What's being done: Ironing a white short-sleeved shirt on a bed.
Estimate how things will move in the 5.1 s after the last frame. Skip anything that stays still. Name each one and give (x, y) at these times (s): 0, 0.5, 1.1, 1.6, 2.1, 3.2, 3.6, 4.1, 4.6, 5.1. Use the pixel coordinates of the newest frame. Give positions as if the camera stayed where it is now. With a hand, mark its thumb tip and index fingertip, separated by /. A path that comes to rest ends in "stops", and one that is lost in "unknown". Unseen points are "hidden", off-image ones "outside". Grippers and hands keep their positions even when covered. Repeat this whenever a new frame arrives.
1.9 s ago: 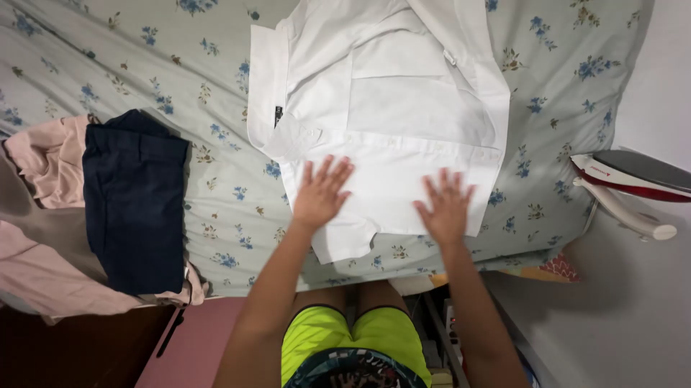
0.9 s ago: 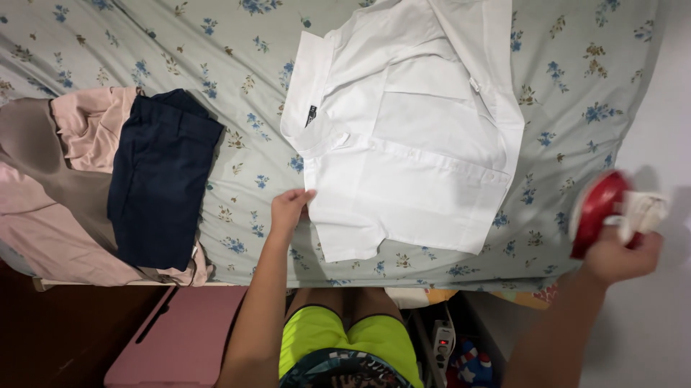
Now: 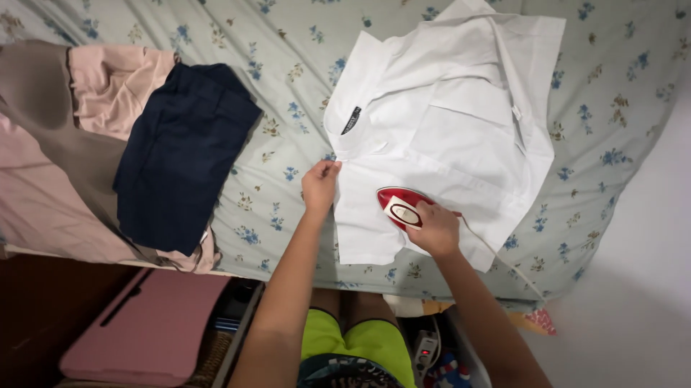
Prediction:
red and white clothes iron: (411, 210) (364, 172) (353, 171) (367, 185) (357, 180) (356, 173) (355, 184) (386, 179) (360, 180) (449, 210)
left hand: (338, 163)/(335, 167) (347, 202)/(347, 205) (351, 210)/(348, 211) (352, 210)/(350, 211) (350, 211)/(347, 214) (348, 214)/(346, 217) (348, 211)/(346, 213) (347, 213)/(345, 215) (345, 212)/(343, 215) (391, 190)/(401, 164)
right hand: (409, 220)/(419, 213) (349, 183)/(376, 176) (340, 182)/(368, 176) (357, 202)/(377, 188) (345, 197)/(368, 185) (337, 185)/(365, 180) (339, 201)/(360, 190) (368, 194)/(394, 189) (340, 197)/(363, 186) (435, 211)/(458, 212)

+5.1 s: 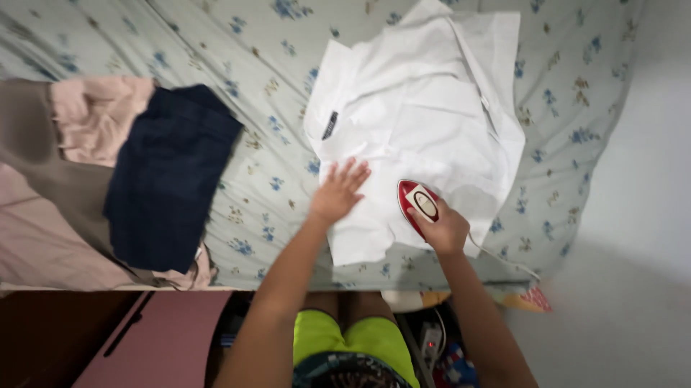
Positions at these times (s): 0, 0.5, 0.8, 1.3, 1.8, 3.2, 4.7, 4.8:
red and white clothes iron: (421, 207) (417, 225) (416, 230) (406, 220) (400, 216) (367, 174) (399, 181) (401, 169)
left hand: (366, 195)/(372, 169) (368, 195)/(372, 168) (333, 189)/(314, 175) (328, 178)/(324, 182) stops
right hand: (409, 210)/(431, 208) (404, 227)/(423, 220) (404, 234)/(423, 230) (391, 228)/(412, 227) (388, 224)/(407, 222) (358, 165)/(380, 168) (395, 169)/(414, 178) (396, 166)/(414, 175)

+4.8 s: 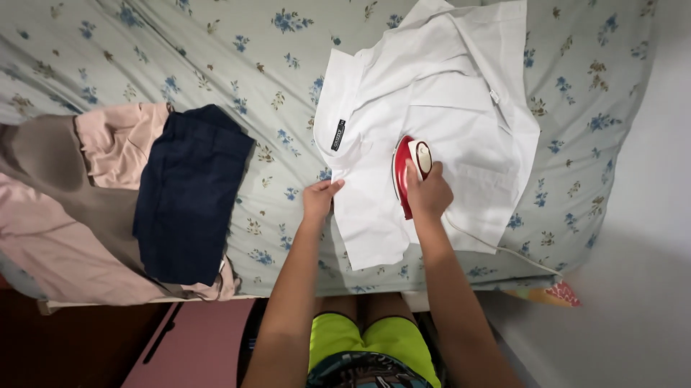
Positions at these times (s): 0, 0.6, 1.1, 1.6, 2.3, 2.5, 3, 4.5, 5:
red and white clothes iron: (413, 170) (451, 181) (449, 196) (452, 185) (455, 177) (447, 213) (483, 212) (510, 230) (505, 241)
left hand: (341, 185)/(341, 188) (341, 183)/(341, 184) (341, 180)/(341, 182) (341, 183)/(341, 186) (341, 185)/(340, 186) (342, 184)/(340, 186) (340, 186)/(339, 186) (341, 185)/(340, 187) (365, 195)/(344, 176)
right hand: (408, 168)/(428, 175) (449, 175)/(464, 187) (446, 182)/(465, 190) (450, 177)/(469, 188) (452, 172)/(469, 186) (442, 209)/(462, 216) (481, 203)/(503, 215) (511, 220)/(530, 235) (500, 237)/(518, 245)

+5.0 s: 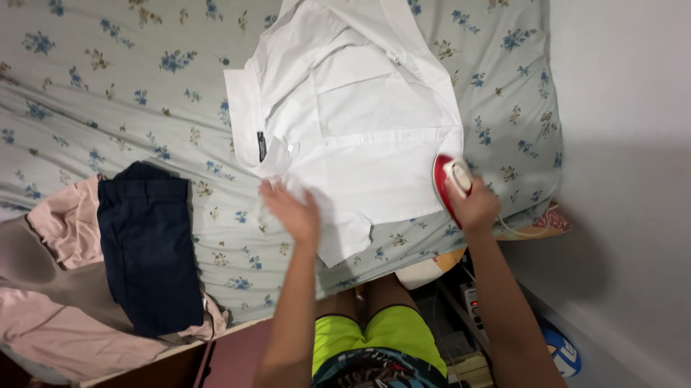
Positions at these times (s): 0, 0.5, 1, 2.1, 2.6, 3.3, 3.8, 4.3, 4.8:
red and white clothes iron: (453, 185) (459, 178) (460, 174) (405, 213) (420, 210) (407, 218) (402, 219) (392, 217) (400, 212)
left hand: (304, 190)/(274, 180) (410, 210)/(410, 181) (412, 207)/(412, 178) (306, 224)/(306, 229) (312, 232)/(311, 236) stops
right hand: (446, 184)/(467, 184) (455, 173)/(476, 180) (452, 169)/(475, 174) (405, 229)/(409, 221) (422, 230)/(426, 222) (411, 233)/(413, 224) (410, 232)/(414, 227) (394, 236)/(396, 226) (402, 226)/(408, 224)

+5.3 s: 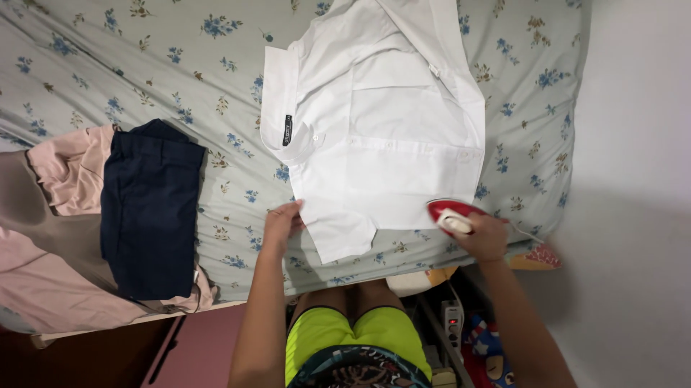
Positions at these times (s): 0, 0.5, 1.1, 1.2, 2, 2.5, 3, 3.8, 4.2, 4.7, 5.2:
red and white clothes iron: (459, 220) (328, 183) (352, 178) (389, 179) (315, 175) (308, 177) (306, 178) (335, 168) (322, 170) (345, 185) (422, 174)
left hand: (299, 201)/(304, 206) (293, 198)/(297, 198) (298, 195)/(301, 196) (297, 195)/(299, 196) (308, 219)/(306, 221) (308, 222)/(308, 224) (309, 221)/(308, 222) (308, 221)/(308, 223) (308, 219)/(308, 221) (299, 205)/(292, 217) (346, 183)/(341, 155)
right hand: (455, 225)/(469, 225) (323, 192)/(325, 185) (343, 187)/(350, 183) (375, 190)/(385, 183) (310, 182)/(312, 179) (295, 189)/(306, 180) (295, 188)/(302, 181) (335, 179)/(332, 174) (316, 174)/(322, 170) (344, 192)/(341, 188) (425, 177)/(430, 175)

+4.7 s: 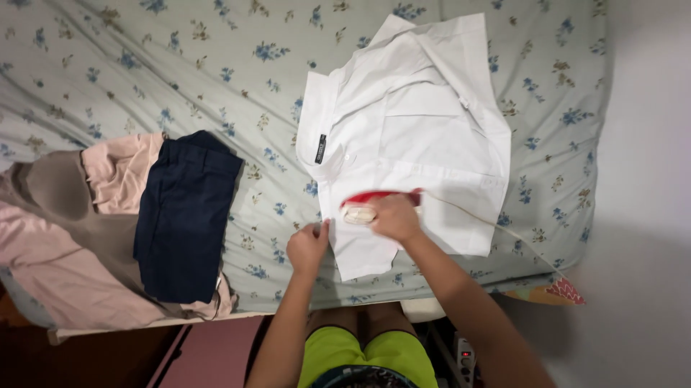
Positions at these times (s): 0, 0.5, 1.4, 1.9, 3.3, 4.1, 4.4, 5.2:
red and white clothes iron: (375, 207) (449, 203) (483, 228) (492, 228) (495, 227) (490, 223) (498, 212) (474, 209)
left hand: (326, 222)/(318, 233) (375, 206)/(372, 178) (362, 205)/(353, 184) (328, 192)/(325, 195) (333, 197)/(330, 197) stops
right hand: (373, 214)/(371, 210) (452, 206)/(457, 205) (491, 231)/(497, 228) (503, 233)/(508, 234) (505, 233)/(510, 233) (502, 224)/(510, 226) (507, 221)/(512, 225) (484, 213)/(490, 212)

